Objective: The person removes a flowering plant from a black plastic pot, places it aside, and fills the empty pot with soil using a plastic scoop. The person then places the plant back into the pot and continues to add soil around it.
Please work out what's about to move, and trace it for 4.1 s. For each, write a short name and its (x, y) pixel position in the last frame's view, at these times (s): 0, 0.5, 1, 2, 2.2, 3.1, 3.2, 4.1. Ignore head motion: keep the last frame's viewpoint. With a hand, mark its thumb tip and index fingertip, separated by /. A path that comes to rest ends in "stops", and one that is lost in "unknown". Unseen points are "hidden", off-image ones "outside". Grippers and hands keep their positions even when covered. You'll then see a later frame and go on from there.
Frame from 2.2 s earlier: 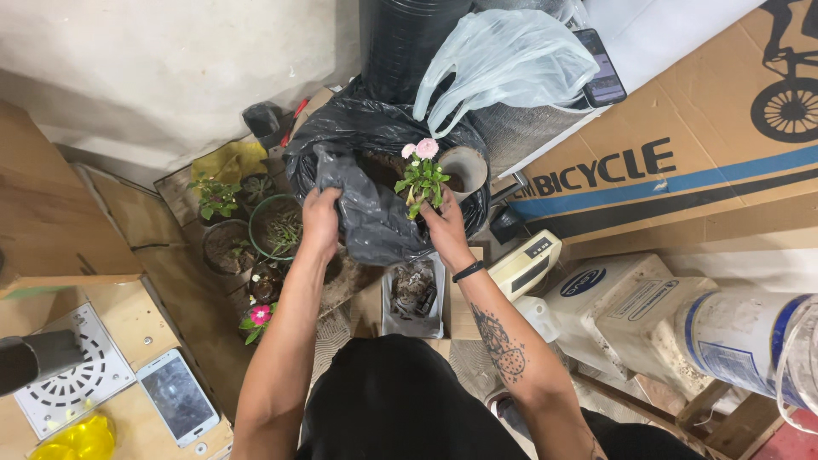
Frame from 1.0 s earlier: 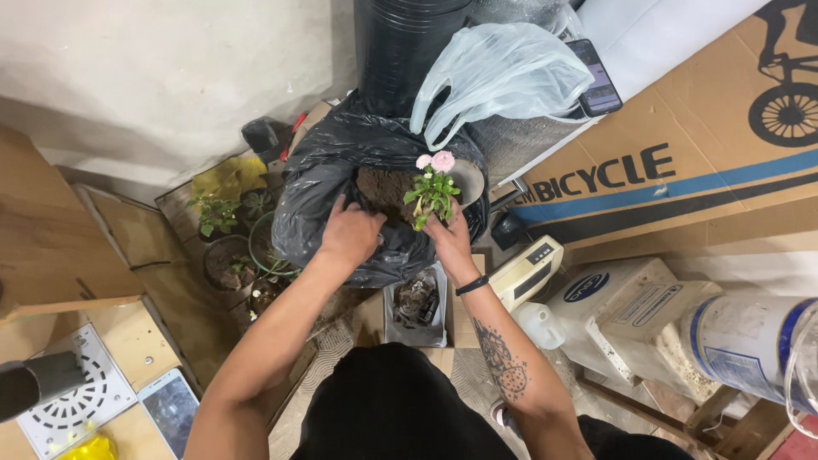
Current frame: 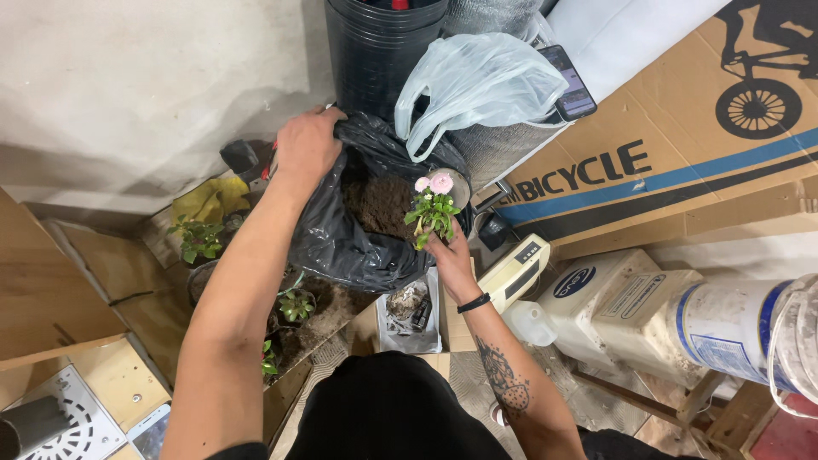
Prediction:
pink flowering plant: (432, 211) (438, 208) (441, 210) (453, 195) (435, 215) (481, 219) (483, 221) (491, 233)
translucent plastic scoop: (451, 190) (456, 191) (458, 193) (462, 187) (455, 193) (480, 197) (480, 197) (494, 207)
left hand: (329, 133)/(343, 118) (339, 137)/(352, 119) (384, 205)/(373, 190) (408, 184)/(400, 181) (415, 200)/(400, 196) (413, 158)/(416, 153) (410, 154)/(420, 157) (428, 187)/(413, 185)
right hand: (430, 232)/(440, 212) (432, 229)/(439, 211) (434, 230)/(441, 211) (452, 219)/(457, 198) (446, 231)/(451, 208) (481, 236)/(486, 218) (482, 236)/(487, 219) (496, 250)/(501, 234)

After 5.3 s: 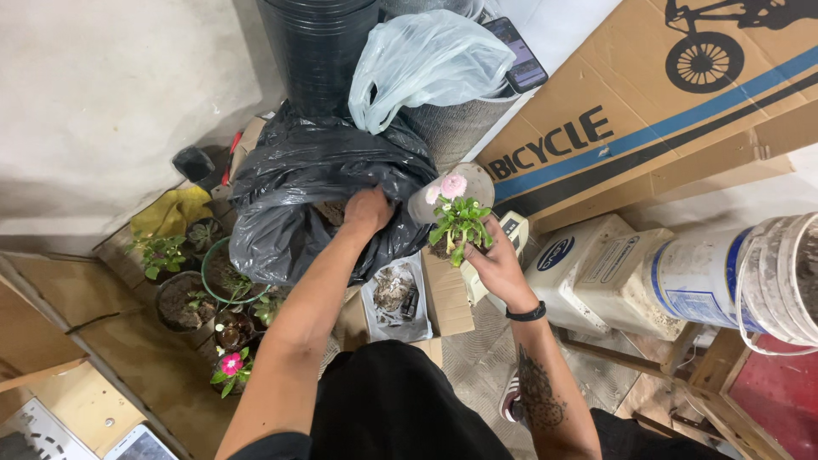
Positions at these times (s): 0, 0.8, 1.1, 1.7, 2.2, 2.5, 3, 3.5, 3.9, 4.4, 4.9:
pink flowering plant: (459, 220) (508, 221) (511, 230) (503, 242) (479, 260) (442, 253) (428, 196) (470, 168) (451, 178) (440, 176) (437, 167)
black plastic bag of soil: (330, 201) (336, 199) (335, 198) (335, 202) (345, 196) (342, 196) (345, 193) (350, 188) (352, 181) (348, 188) (341, 197)
translucent plastic scoop: (454, 194) (485, 195) (488, 204) (482, 216) (456, 225) (414, 219) (439, 159) (470, 153) (452, 156) (446, 153) (446, 146)
left hand: (391, 198)/(381, 192) (421, 181)/(409, 191) (421, 169)/(419, 172) (383, 209)/(378, 205) (340, 151)/(352, 137) (378, 119)/(383, 118) (397, 117)/(406, 95) (390, 229)/(401, 227) (323, 132)/(316, 99) (303, 158)/(292, 140) (329, 300)/(322, 301)
right hand: (459, 236)/(463, 220) (514, 243)/(513, 208) (515, 254)/(516, 219) (511, 266)/(508, 228) (490, 280)/(484, 244) (451, 274)/(443, 244) (429, 212)/(436, 184) (466, 185)/(479, 167) (451, 194)/(460, 177) (447, 194)/(451, 174) (443, 189)/(448, 167)

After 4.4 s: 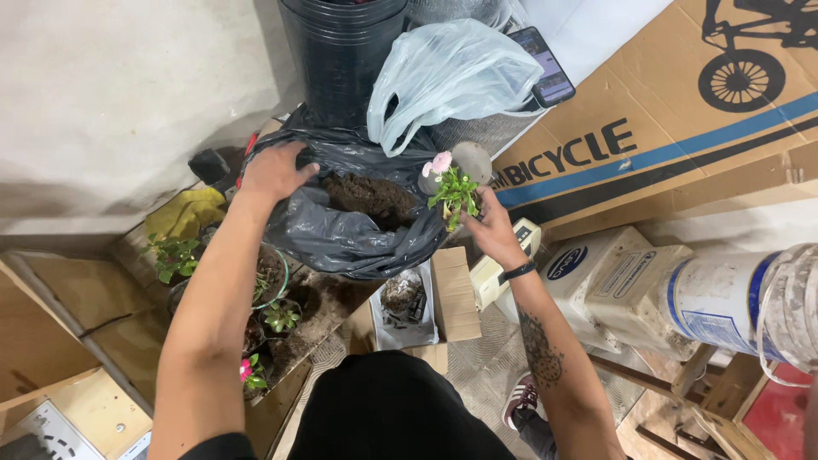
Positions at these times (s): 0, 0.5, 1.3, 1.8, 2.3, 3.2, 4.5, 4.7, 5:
pink flowering plant: (452, 192) (449, 182) (445, 189) (449, 180) (449, 182) (443, 180) (434, 175) (443, 175) (451, 173)
black plastic bag of soil: (358, 197) (351, 206) (354, 203) (346, 207) (346, 203) (347, 200) (342, 205) stops
translucent plastic scoop: (460, 169) (460, 162) (456, 166) (456, 160) (457, 163) (456, 159) (431, 174) (432, 176) (437, 169)
left hand: (314, 166)/(304, 146) (335, 310)/(328, 310) (312, 181)/(302, 144) (279, 256)/(276, 222) (360, 193)/(357, 181) (411, 284)/(412, 267) (420, 215)/(408, 178) (426, 211)/(409, 171) (431, 198)/(415, 162)
right hand: (458, 211)/(464, 190) (455, 205)/(461, 183) (451, 209)/(457, 187) (453, 203)/(459, 179) (456, 202)/(463, 179) (457, 202)/(464, 178) (436, 193)/(457, 166) (446, 199)/(451, 167) (449, 197)/(462, 170)

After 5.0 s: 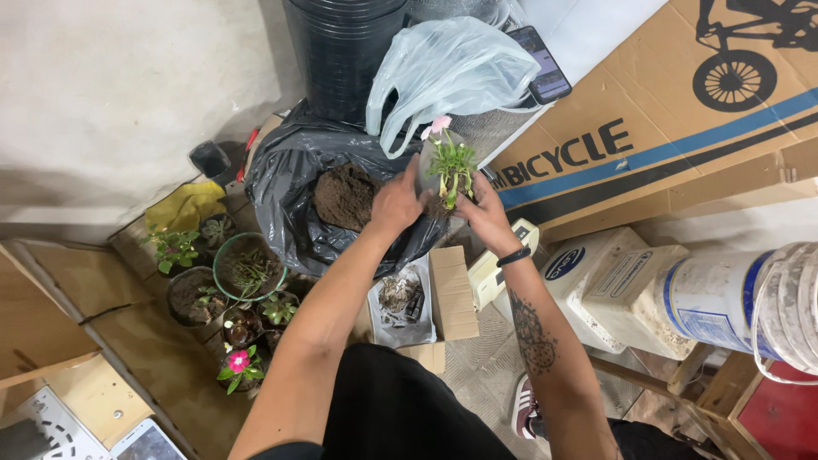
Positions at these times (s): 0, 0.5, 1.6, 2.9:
pink flowering plant: (451, 165) (461, 193) (327, 299) (309, 290)
left hand: (431, 191)/(416, 156) (425, 194)/(413, 166) (346, 405)/(339, 398) outside
right hand: (449, 188)/(463, 163) (452, 213)/(452, 193) (358, 298)/(342, 269) (345, 293)/(348, 274)

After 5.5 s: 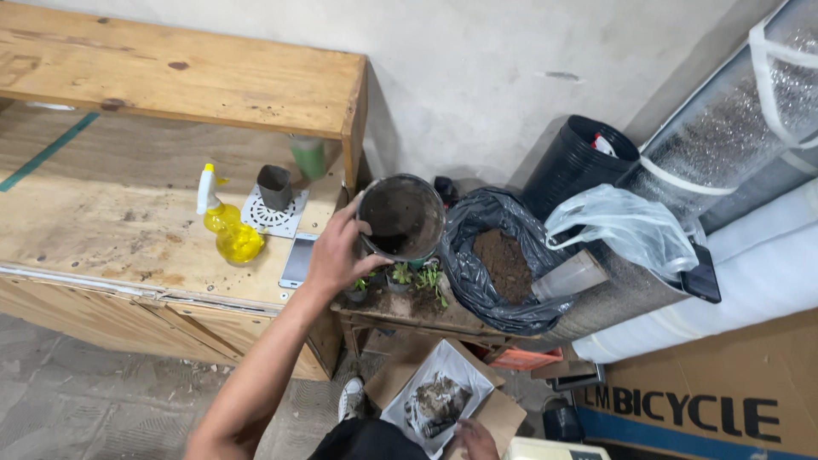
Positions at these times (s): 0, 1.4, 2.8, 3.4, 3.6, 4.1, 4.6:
translucent plastic scoop: (569, 276) (569, 276) (580, 286) (555, 302) (552, 305) (562, 292) (568, 295)
round black plastic pot: (400, 218) (488, 319) (449, 285) (442, 272) (442, 272) (444, 274) (443, 279)
left hand: (393, 259)/(368, 232) (479, 331)/(481, 287) (438, 245)/(428, 252) (432, 235)/(424, 247) (432, 236)/(425, 248) (433, 239)/(425, 251) (432, 243)/(424, 255)
right hand: (457, 421)/(455, 414) (527, 341)/(529, 329) (560, 282)/(606, 307) (538, 322)/(576, 309) (535, 327)/(570, 310) (544, 295)/(584, 279) (542, 305)/(578, 299)

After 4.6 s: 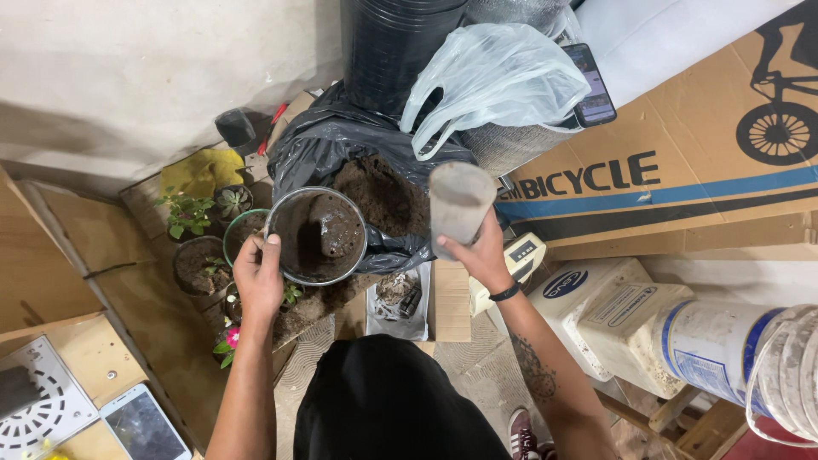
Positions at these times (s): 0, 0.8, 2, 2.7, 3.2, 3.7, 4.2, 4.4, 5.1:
translucent plastic scoop: (458, 208) (431, 208) (429, 189) (439, 217) (415, 207) (401, 203) (391, 203) (394, 201) (444, 195)
round black plastic pot: (316, 235) (323, 228) (330, 226) (327, 217) (326, 208) (310, 207) (312, 203) (315, 201) (363, 201)
left hand: (270, 237)/(273, 259) (276, 228)/(277, 250) (284, 223)/(285, 244) (282, 214)/(279, 241) (286, 200)/(280, 225) (265, 202)/(259, 227) (265, 201)/(264, 221) (269, 196)/(267, 217) (320, 183)/(313, 209)
right hand: (437, 234)/(466, 194) (428, 240)/(465, 195) (432, 195)/(443, 165) (450, 247)/(455, 204) (430, 237)/(431, 194) (423, 228)/(416, 190) (408, 225)/(400, 185) (408, 223)/(405, 184) (436, 225)/(466, 177)

